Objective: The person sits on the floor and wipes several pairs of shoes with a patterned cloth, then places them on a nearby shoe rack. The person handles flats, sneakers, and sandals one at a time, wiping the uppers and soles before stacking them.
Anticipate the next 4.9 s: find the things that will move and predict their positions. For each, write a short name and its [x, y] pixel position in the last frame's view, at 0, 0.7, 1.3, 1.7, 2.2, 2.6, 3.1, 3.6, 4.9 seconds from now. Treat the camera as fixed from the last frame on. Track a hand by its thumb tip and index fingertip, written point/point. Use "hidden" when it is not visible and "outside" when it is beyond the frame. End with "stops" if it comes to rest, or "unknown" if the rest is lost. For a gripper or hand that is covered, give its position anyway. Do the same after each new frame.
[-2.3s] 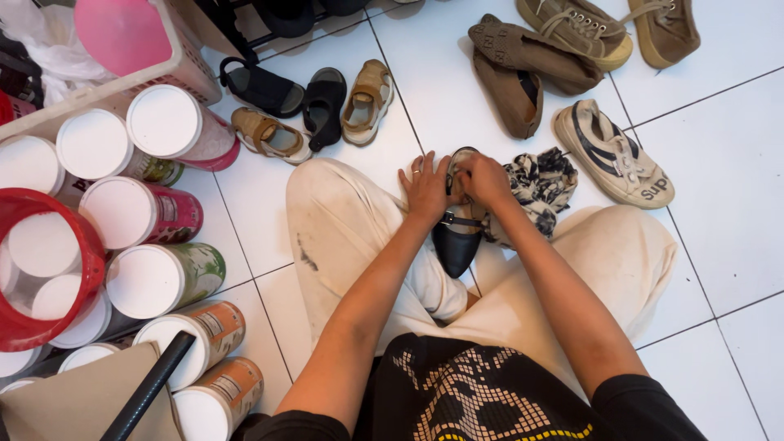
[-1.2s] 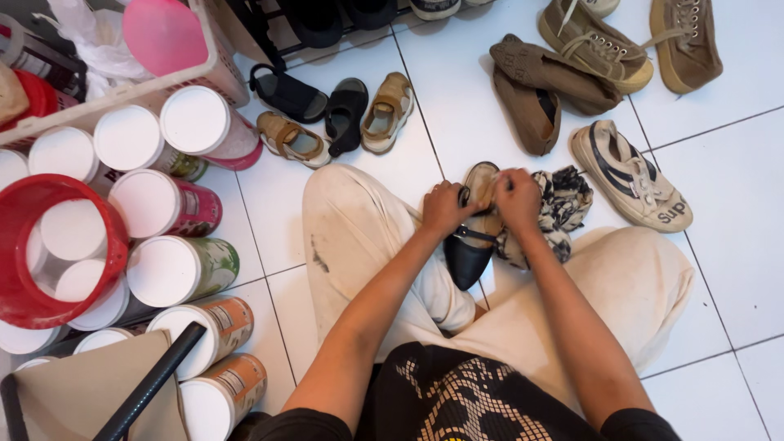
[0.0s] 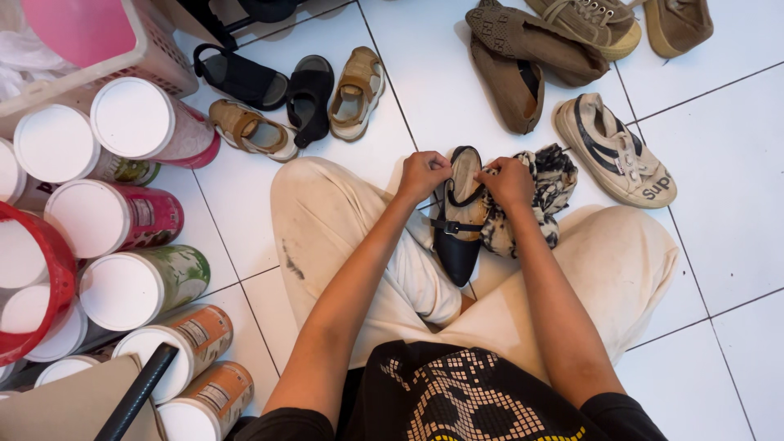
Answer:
left hand: [450, 171]/[446, 168] [446, 176]/[436, 176] [444, 177]/[439, 171] [450, 191]/[455, 165] [453, 196]/[460, 163] [447, 195]/[453, 160] [451, 189]/[461, 176] [452, 192]/[465, 178] [445, 189]/[439, 161]
right hand: [474, 177]/[488, 175] [473, 175]/[483, 171] [474, 174]/[474, 162] [466, 179]/[466, 171] [464, 185]/[465, 179] [462, 190]/[460, 187] [526, 167]/[531, 166] [498, 172]/[504, 172] [454, 169]/[454, 160]

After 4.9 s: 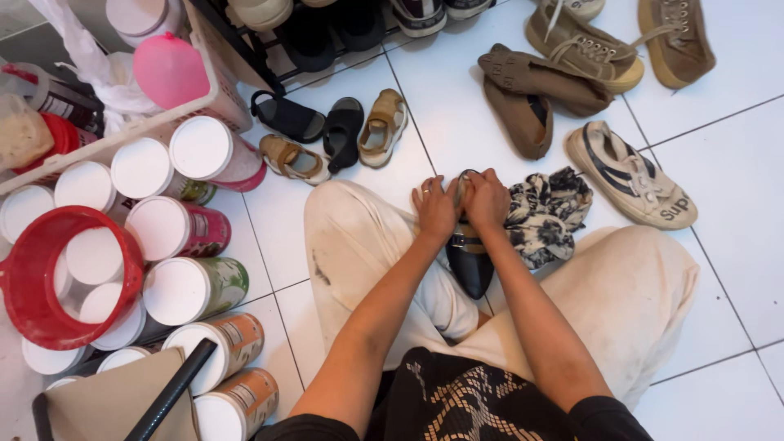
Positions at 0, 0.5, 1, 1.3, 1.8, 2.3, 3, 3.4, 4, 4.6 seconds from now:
black pointed flat with buckle strap: [470, 239] [470, 234] [468, 233] [465, 235] [468, 238] [467, 237] [471, 235] [475, 234] [477, 245] [472, 208]
left hand: [461, 204]/[455, 178] [458, 205]/[455, 176] [457, 201]/[452, 175] [456, 205]/[455, 177] [461, 205]/[455, 178] [460, 204]/[456, 177] [464, 208]/[456, 178] [471, 209]/[458, 180] [477, 228]/[483, 207] [490, 213]/[475, 201]
right hand: [468, 183]/[468, 175] [474, 184]/[469, 174] [465, 183]/[460, 174] [470, 182]/[468, 173] [470, 183]/[469, 176] [468, 183]/[466, 173] [469, 180]/[468, 176] [505, 182]/[504, 180] [502, 219]/[505, 218] [481, 254]/[503, 216]

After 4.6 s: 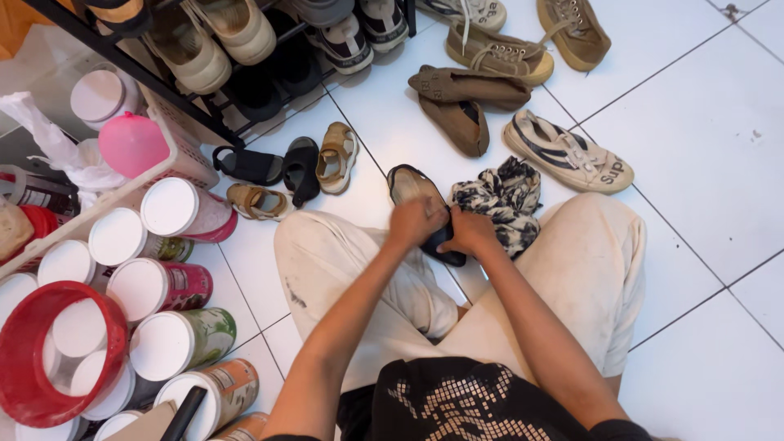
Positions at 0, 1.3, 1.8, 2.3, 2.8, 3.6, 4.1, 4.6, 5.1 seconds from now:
black pointed flat with buckle strap: [425, 213] [387, 200] [388, 206] [362, 217] [291, 173] outside outside stops
black and cream patterned cloth: [502, 202] [485, 211] [478, 178] [465, 208] [129, 203] stops
left hand: [441, 213]/[427, 207] [398, 180]/[397, 183] [423, 184]/[424, 192] [404, 179]/[408, 187] [382, 137]/[385, 138] [116, 52]/[126, 37] [147, 11]/outside [174, 26]/outside [184, 48]/outside
right hand: [441, 252]/[455, 216] [482, 214]/[494, 199] [484, 174]/[493, 155] [438, 244]/[443, 239] [394, 235]/[404, 198] outside outside outside [283, 41]/[276, 46]

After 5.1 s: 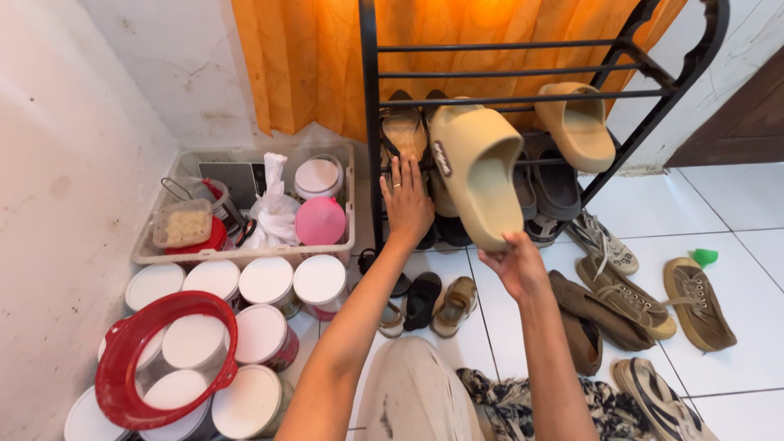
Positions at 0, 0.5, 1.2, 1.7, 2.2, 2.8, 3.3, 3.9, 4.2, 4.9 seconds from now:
beige slide sandal: [478, 172] [442, 160] [421, 136] [409, 122] [413, 124] [414, 123] [412, 122] [410, 124] [407, 125] [427, 148]
left hand: [425, 199]/[413, 156] [427, 203]/[418, 169] [418, 202]/[415, 172] [418, 205]/[415, 176] [426, 214]/[419, 182] [427, 177]/[364, 134] [423, 174]/[362, 131] [419, 183]/[396, 163] [408, 180]/[394, 168] [412, 184]/[391, 162]
right hand: [509, 235]/[495, 231] [462, 205]/[451, 205] [433, 166]/[422, 173] [420, 156]/[437, 146] [421, 152]/[443, 140] [520, 166]/[514, 172] [514, 158]/[501, 160] [431, 152]/[442, 153] [429, 157]/[438, 153] [476, 173]/[471, 174]

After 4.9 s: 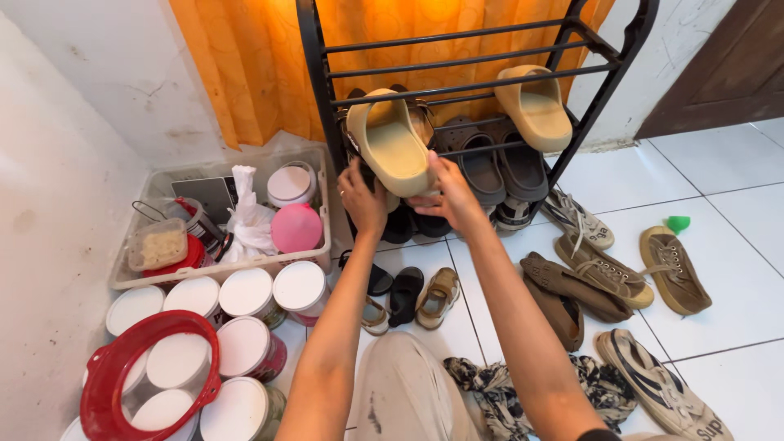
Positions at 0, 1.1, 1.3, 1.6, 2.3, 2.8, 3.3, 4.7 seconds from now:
black pointed flat with buckle strap: [419, 119] [419, 119] [419, 119] [419, 119] [438, 155] [477, 296] [451, 235] [477, 273]
black pointed flat with buckle strap: [353, 123] [353, 123] [353, 123] [353, 123] [384, 158] [421, 287] [405, 236] [417, 268]
beige slide sandal: [391, 141] [493, 108] [492, 103] [491, 115] stops
left hand: [379, 178]/[355, 158] [390, 190]/[366, 155] [388, 193]/[365, 156] [389, 191]/[366, 156] [384, 183]/[388, 186] [420, 331]/[418, 317] [408, 270]/[409, 263] [400, 313]/[408, 308]
right hand: [438, 160]/[436, 162] [516, 126]/[514, 134] [519, 122]/[530, 132] [461, 154]/[454, 173] [464, 192]/[457, 195] [510, 331]/[502, 334] [470, 253]/[464, 259] [509, 305]/[504, 308]

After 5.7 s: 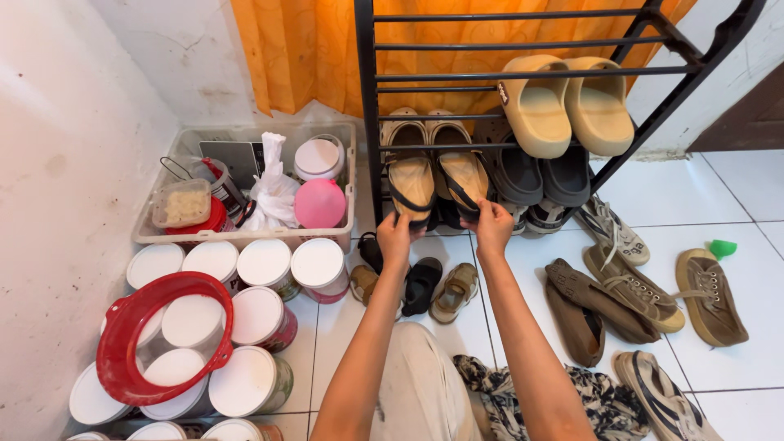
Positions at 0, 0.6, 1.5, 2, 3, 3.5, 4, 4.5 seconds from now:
black pointed flat with buckle strap: [463, 179] [466, 206] [475, 329] stops
black pointed flat with buckle strap: [410, 183] [412, 203] [470, 301] [467, 180] [459, 169] [461, 166] [461, 172] [621, 186]
left hand: [407, 213]/[415, 213] [403, 230]/[409, 229] [428, 246]/[438, 257] [429, 198]/[418, 169] [427, 193]/[439, 169] [422, 194]/[438, 168] [422, 199]/[435, 172] [494, 199]/[508, 173]
right hand: [483, 198]/[474, 202] [488, 235]/[483, 235] [530, 339]/[512, 330] [483, 206]/[479, 210] [468, 174]/[456, 182] [473, 170]/[460, 182] [477, 187]/[469, 190] [661, 242]/[649, 236]

